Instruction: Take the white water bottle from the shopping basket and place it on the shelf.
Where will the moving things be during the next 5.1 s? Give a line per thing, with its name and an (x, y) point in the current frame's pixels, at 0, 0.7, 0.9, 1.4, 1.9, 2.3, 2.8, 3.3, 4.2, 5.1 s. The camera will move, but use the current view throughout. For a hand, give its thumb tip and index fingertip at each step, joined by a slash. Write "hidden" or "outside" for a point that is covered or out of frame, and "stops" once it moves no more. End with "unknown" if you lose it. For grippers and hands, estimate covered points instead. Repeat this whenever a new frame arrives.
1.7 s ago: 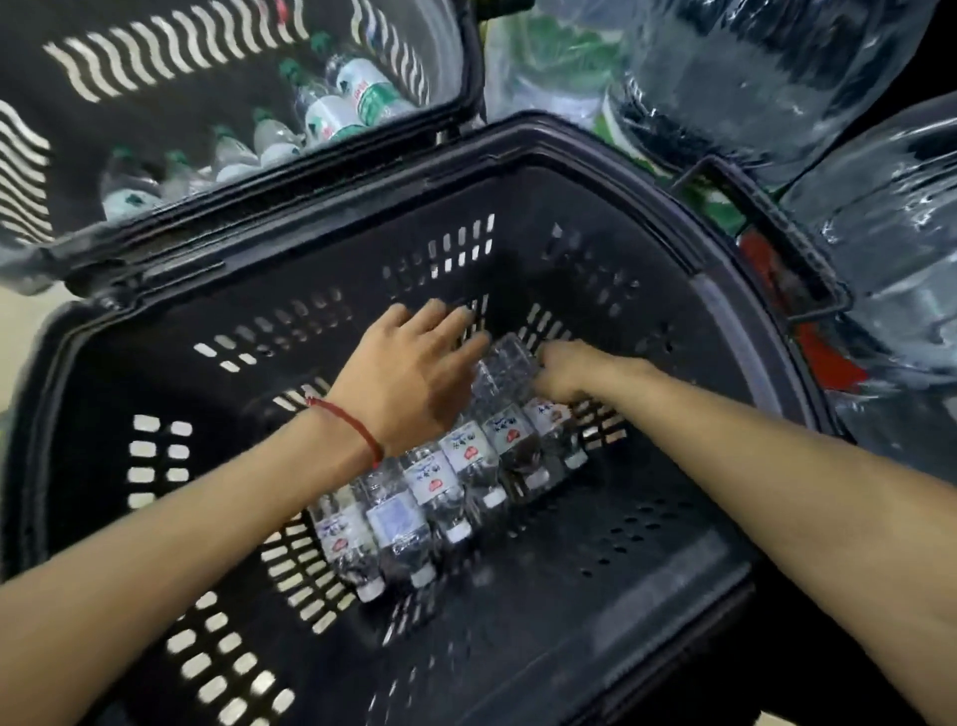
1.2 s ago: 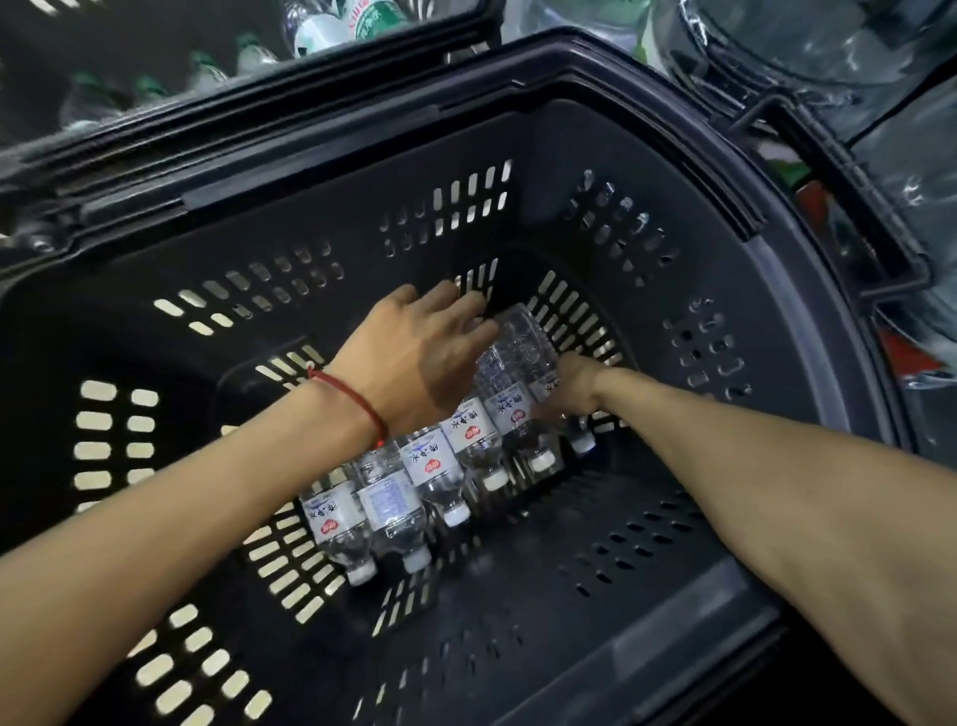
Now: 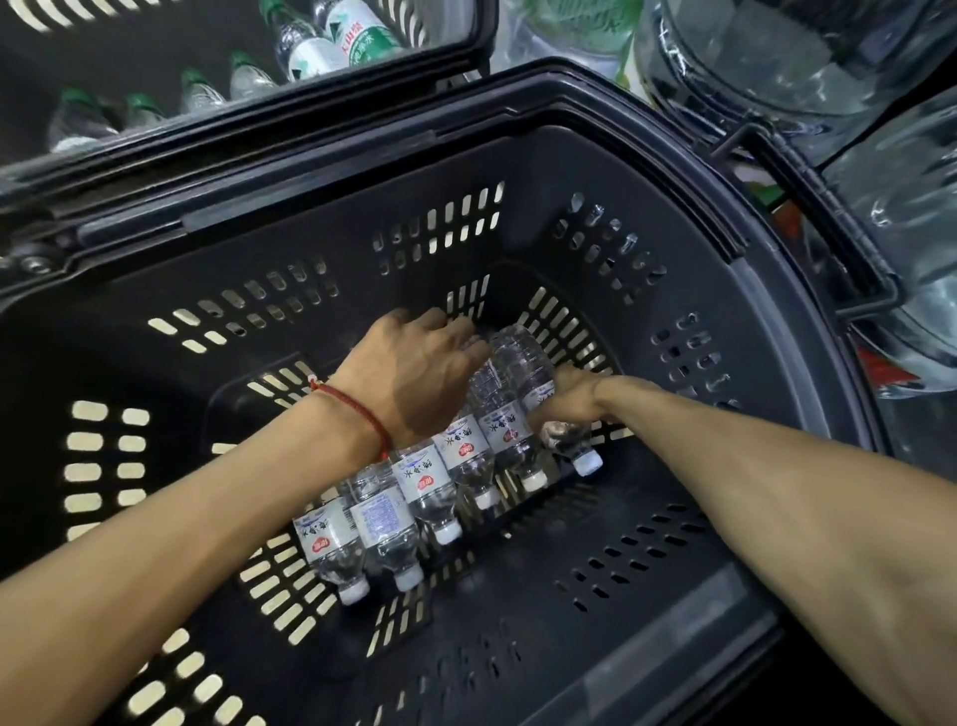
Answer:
clear water bottle with white cap and label: (544, 397) (568, 372) (595, 368) (626, 363) (625, 360) (624, 362) (624, 348) (622, 356) outside hidden
clear water bottle with white cap and label: (504, 424) (504, 424) (504, 424) (504, 424) (517, 420) (511, 415) (472, 406) (470, 402) (665, 180) hidden
left hand: (481, 361)/(494, 332) (473, 361)/(477, 329) (479, 397)/(497, 360) (482, 422)/(532, 397) (492, 413)/(539, 388) (464, 405)/(515, 380) (497, 442)/(457, 401) (502, 419)/(460, 378) (790, 164)/(698, 101) unknown
right hand: (523, 426)/(548, 393) (538, 397)/(576, 368) (560, 397)/(609, 369) (608, 387)/(649, 358) (608, 384)/(645, 358) (603, 381)/(652, 350) (597, 371)/(653, 341) (598, 381)/(651, 351) outside unknown

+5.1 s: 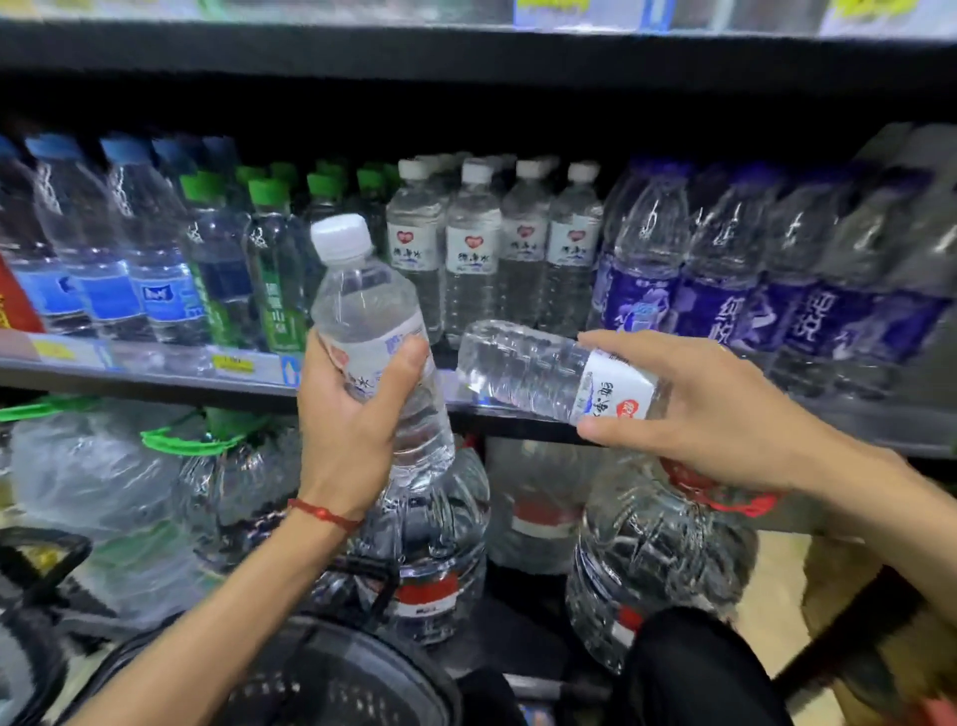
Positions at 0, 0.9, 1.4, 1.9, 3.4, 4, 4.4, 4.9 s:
clear water bottle with white cap and label: (565, 380) (689, 394) (664, 403) (662, 406) (631, 374) (545, 321) (557, 268) (539, 268)
clear water bottle with white cap and label: (383, 356) (552, 246) (542, 257) (555, 260) (536, 223) stops
left hand: (416, 341)/(379, 312) (582, 256)/(559, 261) (579, 279)/(524, 235) (572, 292)/(522, 238) (592, 419)/(596, 333) (544, 381)/(535, 335) (562, 340)/(541, 270) (527, 323)/(532, 283)
right hand: (584, 426)/(576, 327) (707, 440)/(673, 338) (684, 445)/(654, 346) (682, 448)/(650, 347) (634, 415)/(615, 312) (538, 333)/(572, 273) (570, 317)/(598, 222) (553, 300)/(581, 229)

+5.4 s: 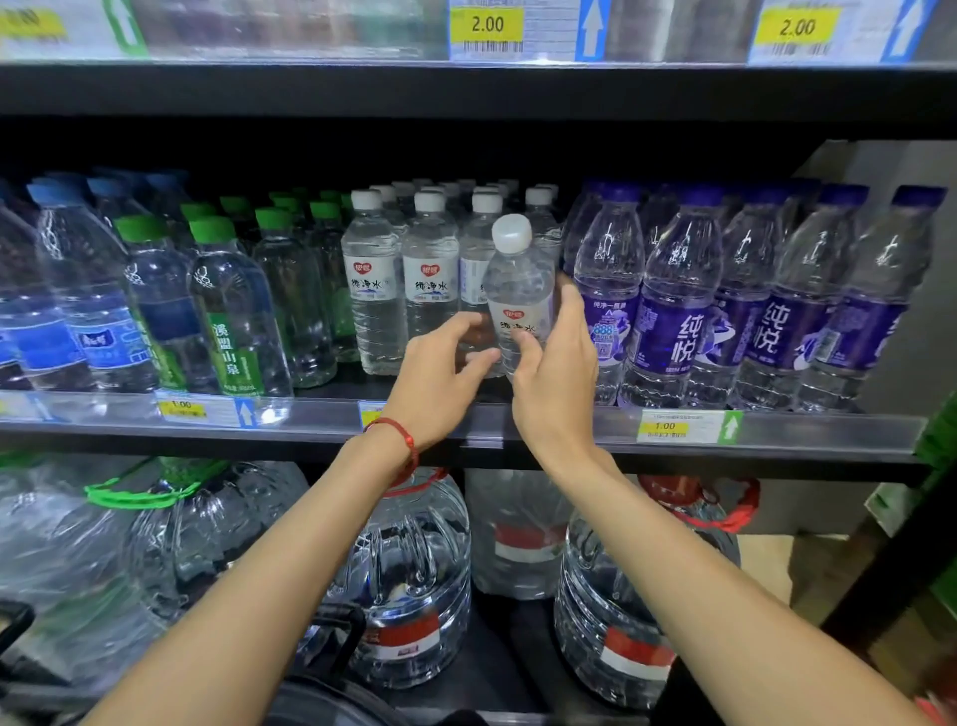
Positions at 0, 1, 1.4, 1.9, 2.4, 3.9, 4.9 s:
clear water bottle with white cap and label: (519, 299) (526, 296) (523, 298) (537, 290) (540, 285) (540, 285) hidden
left hand: (491, 349)/(492, 325) (521, 325)/(500, 302) (541, 341)/(498, 311) (496, 338)/(500, 312) (483, 353)/(475, 326) (424, 404)/(409, 382) outside
right hand: (525, 331)/(558, 277) (550, 366)/(556, 290) (559, 354)/(553, 296) (532, 390)/(538, 316) (509, 383)/(521, 347) (487, 407)/(490, 394) outside

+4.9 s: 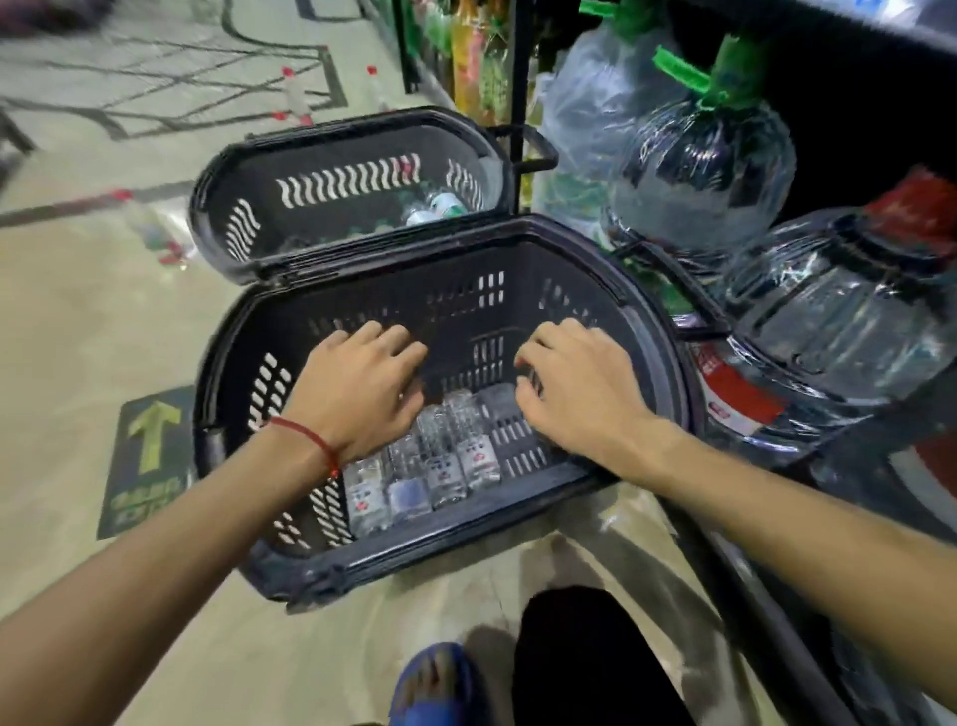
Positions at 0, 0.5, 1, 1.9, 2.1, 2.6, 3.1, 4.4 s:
clear water bottle with white cap and label: (473, 445) (473, 445) (468, 446) (479, 440) (481, 444) (500, 457) (515, 465) (505, 347)
left hand: (420, 385)/(403, 371) (391, 409)/(389, 394) (403, 421)/(406, 404) (398, 444)/(394, 434) (398, 441)/(398, 428) (391, 450)/(388, 436) (397, 455)/(394, 439) (430, 479)/(474, 447)
right hand: (520, 375)/(527, 373) (464, 418)/(461, 413) (494, 464)/(452, 457) (487, 465)/(454, 441) (489, 469)/(459, 433) (501, 480)/(483, 437) (504, 492)/(488, 450) (474, 312)/(474, 327)

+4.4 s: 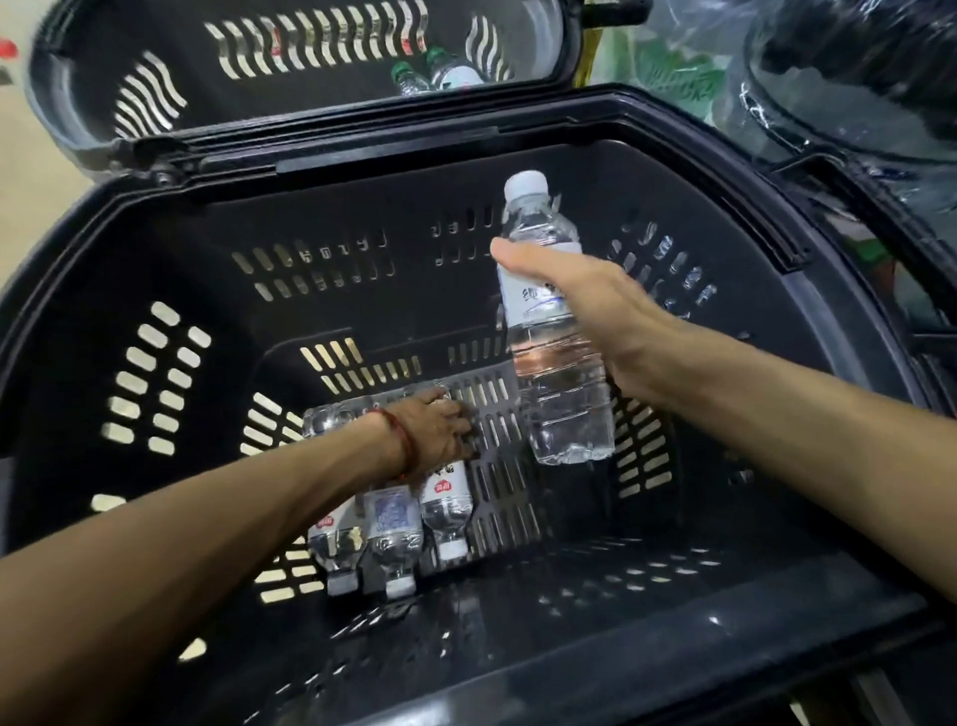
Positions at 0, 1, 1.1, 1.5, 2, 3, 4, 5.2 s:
clear water bottle with white cap and label: (552, 320) (591, 259) (606, 240) (796, 165) hidden hidden hidden hidden
clear water bottle with white cap and label: (444, 479) (478, 386) (469, 372) (517, 293) hidden hidden hidden hidden
left hand: (421, 486)/(483, 442) (509, 406)/(471, 386) (492, 374)/(461, 366) (550, 233)/(551, 288) unknown
right hand: (506, 257)/(502, 281) (511, 177)/(542, 217) (532, 144)/(556, 207) outside/(710, 103) unknown

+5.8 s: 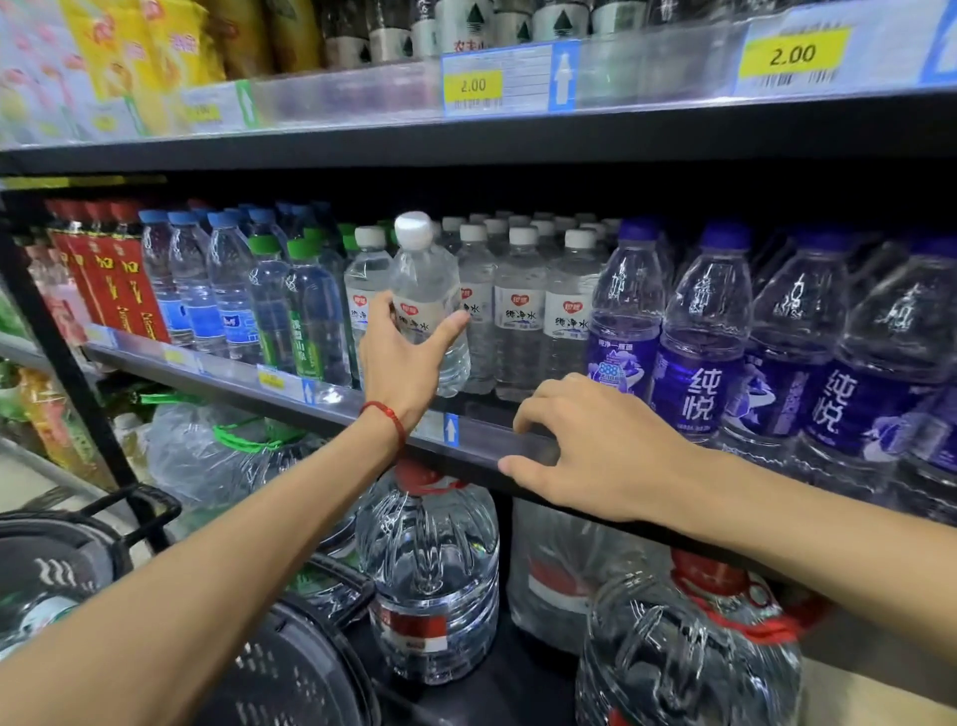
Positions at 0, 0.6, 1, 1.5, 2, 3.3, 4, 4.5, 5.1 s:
left hand: (465, 312)/(424, 312) (463, 323)/(408, 311) (429, 360)/(394, 305) (281, 569)/(249, 516) outside outside outside outside outside
right hand: (497, 458)/(519, 437) (496, 457)/(500, 424) (479, 441)/(486, 414) (339, 556)/(362, 531) outside/(208, 720) outside outside outside outside

